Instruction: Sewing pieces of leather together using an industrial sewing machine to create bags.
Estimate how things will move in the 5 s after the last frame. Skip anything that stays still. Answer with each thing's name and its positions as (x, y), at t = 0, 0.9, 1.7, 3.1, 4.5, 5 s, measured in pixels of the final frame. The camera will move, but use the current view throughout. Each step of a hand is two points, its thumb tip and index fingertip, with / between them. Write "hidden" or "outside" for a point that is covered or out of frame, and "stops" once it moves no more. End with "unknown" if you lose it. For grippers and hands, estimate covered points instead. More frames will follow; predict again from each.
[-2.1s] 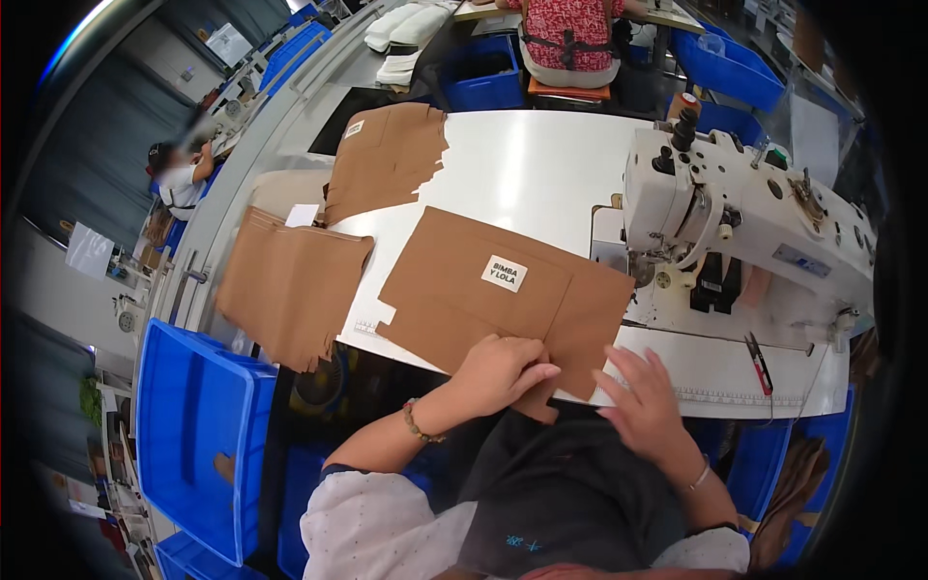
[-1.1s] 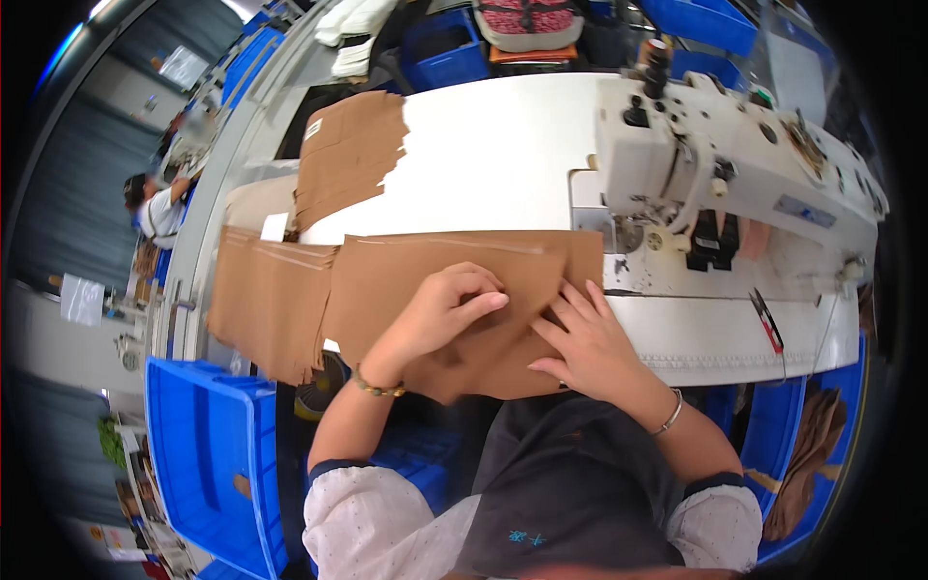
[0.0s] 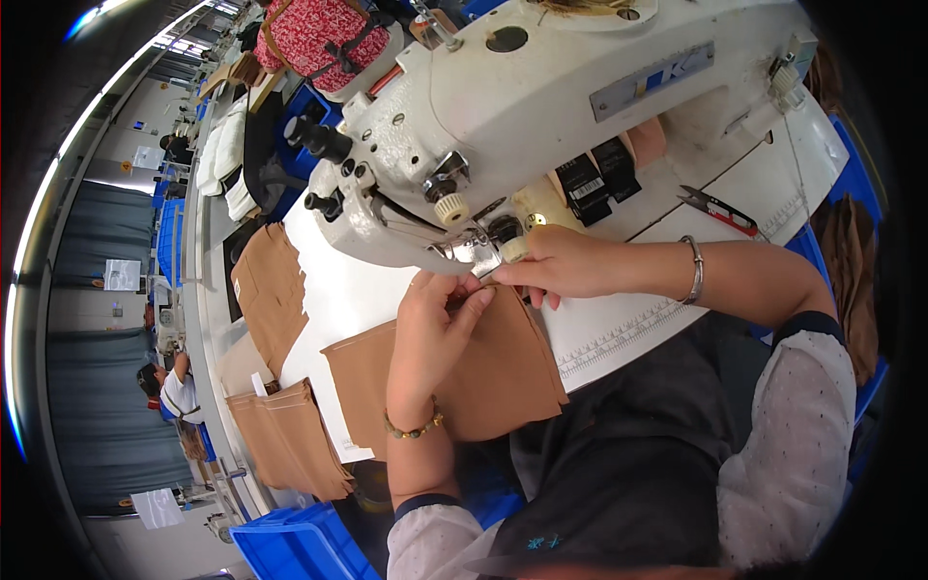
left hand: (486, 292)/(469, 292) (483, 284)/(475, 284) (490, 295)/(485, 297) (495, 254)/(481, 257) (472, 275)/(455, 253) (533, 386)/(525, 383)
right hand: (501, 279)/(526, 294) (504, 294)/(516, 291) (512, 302)/(511, 292) (541, 287)/(548, 284) (539, 302)/(543, 296) (568, 368)/(553, 358)

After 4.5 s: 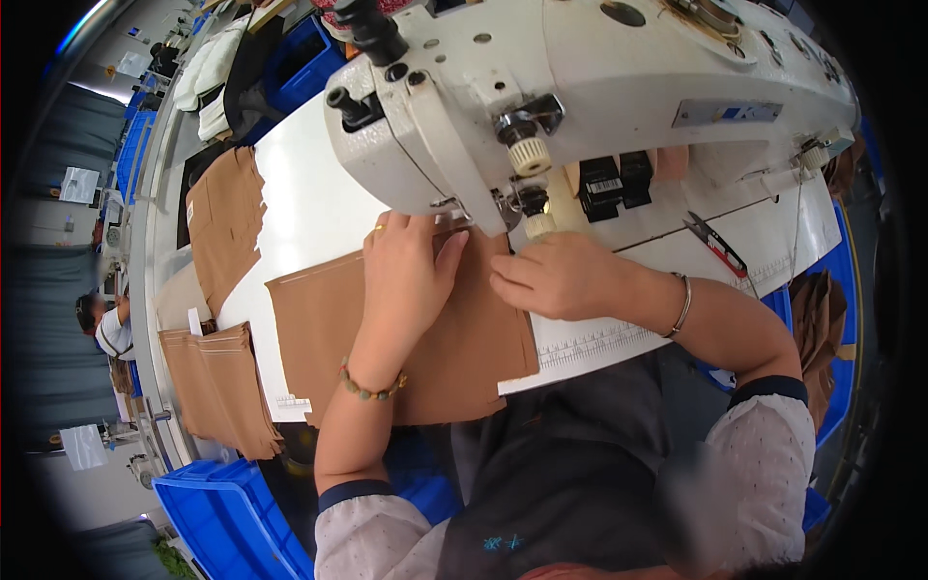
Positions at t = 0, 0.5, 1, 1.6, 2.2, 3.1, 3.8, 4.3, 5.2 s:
plain brown panel with stitched edge: (402, 333) (400, 334) (400, 333) (404, 327) (396, 307) (399, 307) (393, 308) stops
black care label: hidden hidden hidden hidden hidden (593, 185) (594, 176) (525, 259) (526, 282)
left hand: (454, 244)/(441, 217) (498, 374)/(494, 369) (489, 377)/(491, 368) (518, 328)/(509, 283) (504, 286)/(495, 243) (508, 281)/(504, 263) (506, 275)/(499, 266) (514, 265)/(524, 261) (522, 283)/(533, 275)
right hand: (522, 287)/(528, 282) (540, 362)/(529, 349) (547, 376)/(533, 372) (553, 380)/(554, 370) (542, 334)/(550, 328) (619, 198)/(615, 184) (603, 186)/(600, 165) (533, 315)/(531, 306) (560, 324)/(551, 312)

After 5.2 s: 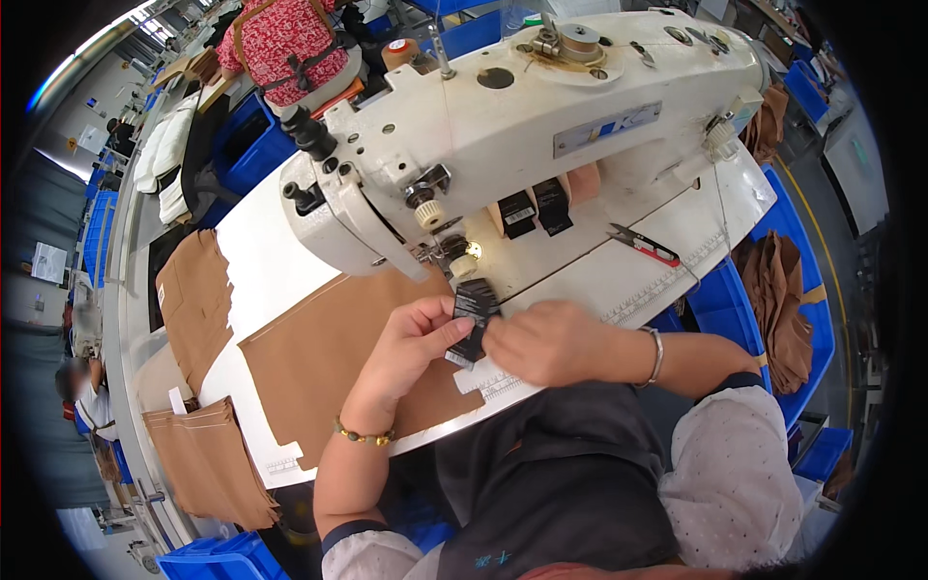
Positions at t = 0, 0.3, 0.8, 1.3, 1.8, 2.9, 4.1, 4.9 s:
black care label: (473, 319) (453, 311) (432, 300) (436, 302) (437, 303) (501, 381) (474, 491) (450, 355)
left hand: (469, 321)/(478, 313) (439, 324)/(435, 296) (420, 313)/(408, 295) (418, 317)/(414, 306) (424, 313)/(418, 299) (505, 389)/(499, 382) (484, 495)/(479, 491) (449, 361)/(443, 356)
right hand: (512, 351)/(501, 341) (473, 324)/(476, 300) (470, 294)/(465, 281) (471, 300)/(477, 288) (469, 302)/(471, 291) (456, 342)/(446, 336) (470, 348)/(460, 341) (449, 341)/(448, 327)

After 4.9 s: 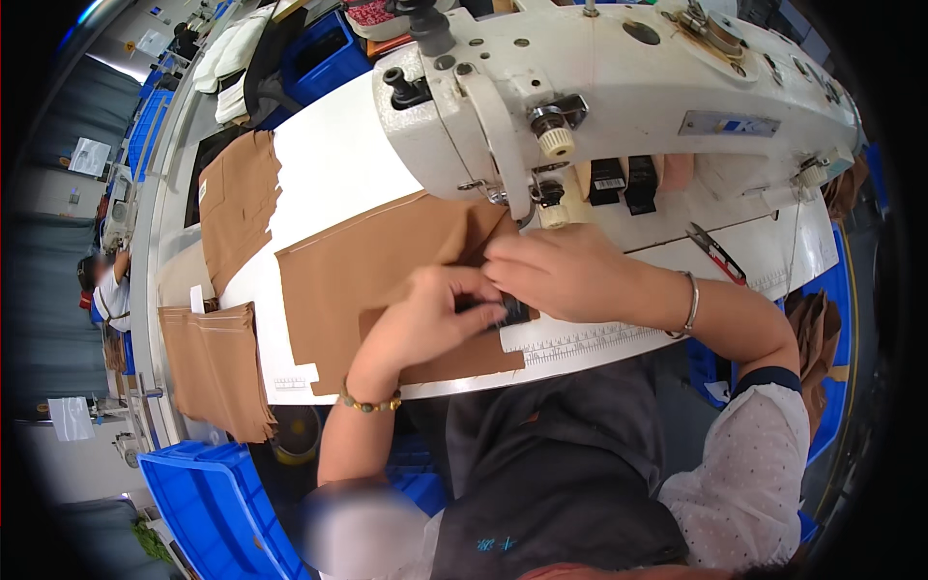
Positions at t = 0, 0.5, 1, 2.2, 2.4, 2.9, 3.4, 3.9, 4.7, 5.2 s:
brown panel with white logo patch: (442, 362) (449, 333) (452, 323) (350, 318) (361, 315) (366, 314) (371, 318) (370, 324) (358, 293) (363, 295)
plain brown panel with stitched edge: (392, 275) (371, 268) (364, 264) (410, 249) (411, 248) (412, 249) (416, 253) (410, 249) (402, 231) (412, 237)
black care label: (500, 309) (485, 255) (476, 260) hidden hidden hidden hidden hidden hidden hidden
left hand: (497, 315)/(492, 308) (493, 241)/(485, 230) (503, 230)/(489, 223) (448, 299)/(461, 241) (479, 290)/(491, 248) (487, 280)/(497, 253) (478, 294)/(504, 259) (494, 309)/(514, 262) (479, 278)/(494, 240) (484, 291)/(506, 273)
right hand: (505, 293)/(508, 279) (534, 327)/(542, 317) (543, 264)/(537, 256) (540, 263)/(540, 256) (540, 264)/(539, 255) (539, 265)/(537, 258) (540, 261)/(531, 246) (539, 269)/(527, 255) (544, 244)/(533, 235) (540, 259)/(544, 254)

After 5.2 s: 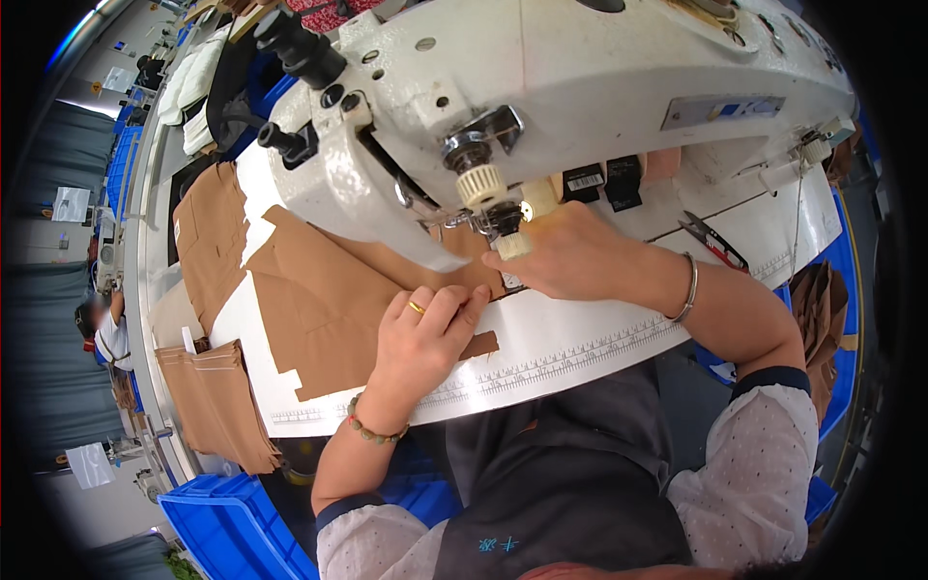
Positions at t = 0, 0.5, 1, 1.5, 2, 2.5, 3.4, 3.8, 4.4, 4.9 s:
brown panel with white logo patch: (338, 328) (338, 330) (322, 310) (311, 294) (285, 287) (471, 387) (489, 381) (496, 380) (496, 380) (503, 378)
plain brown panel with stitched edge: (380, 261) (376, 263) (353, 243) (328, 226) (304, 223) (380, 368) (396, 351) (400, 342) stops
left hand: (462, 310)/(482, 290) (467, 318)/(489, 291) (450, 286)/(478, 266) (436, 246)/(459, 231) (405, 264)/(401, 238) (400, 341)/(387, 313) (447, 288)/(451, 261) (451, 253)/(438, 246) (457, 251)/(438, 254) (463, 244)/(440, 251)
right hand: (518, 269)/(522, 264) (534, 294)/(517, 293) (525, 269)/(520, 265) (520, 248)/(517, 244) (484, 326)/(450, 305) (485, 331)/(467, 296) (486, 312)/(480, 302) (497, 319)/(486, 308) (504, 319)/(493, 301) (507, 317)/(496, 297)

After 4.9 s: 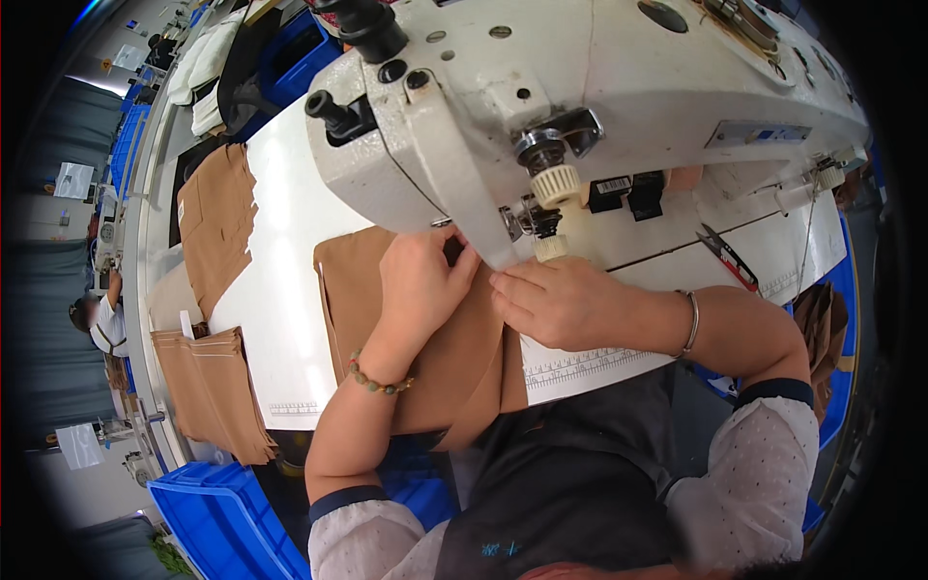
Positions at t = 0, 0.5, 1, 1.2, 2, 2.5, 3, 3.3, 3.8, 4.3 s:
brown panel with white logo patch: (513, 380) (528, 373) (530, 365) (534, 370) hidden hidden hidden hidden hidden hidden
plain brown panel with stitched edge: (413, 333) (421, 332) (418, 325) (422, 329) (453, 357) (456, 362) (444, 347) (441, 353) (435, 335) (424, 318)
left hand: (481, 242)/(457, 248) (481, 237)/(457, 244) (522, 376)/(498, 366) (520, 433)/(512, 435) (526, 463)/(551, 453) (532, 459)/(546, 459) (373, 426)/(382, 427) (374, 432)/(377, 440) (368, 401)/(361, 419) (353, 353)/(341, 377)
right hand: (522, 318)/(513, 298) (531, 306)/(528, 293) (541, 336)/(538, 317) (554, 425)/(572, 419) (559, 465)/(555, 466) (576, 465)/(575, 460) (564, 468)/(574, 463) (564, 471)/(575, 466) (560, 441)/(575, 436) (554, 399)/(568, 394)

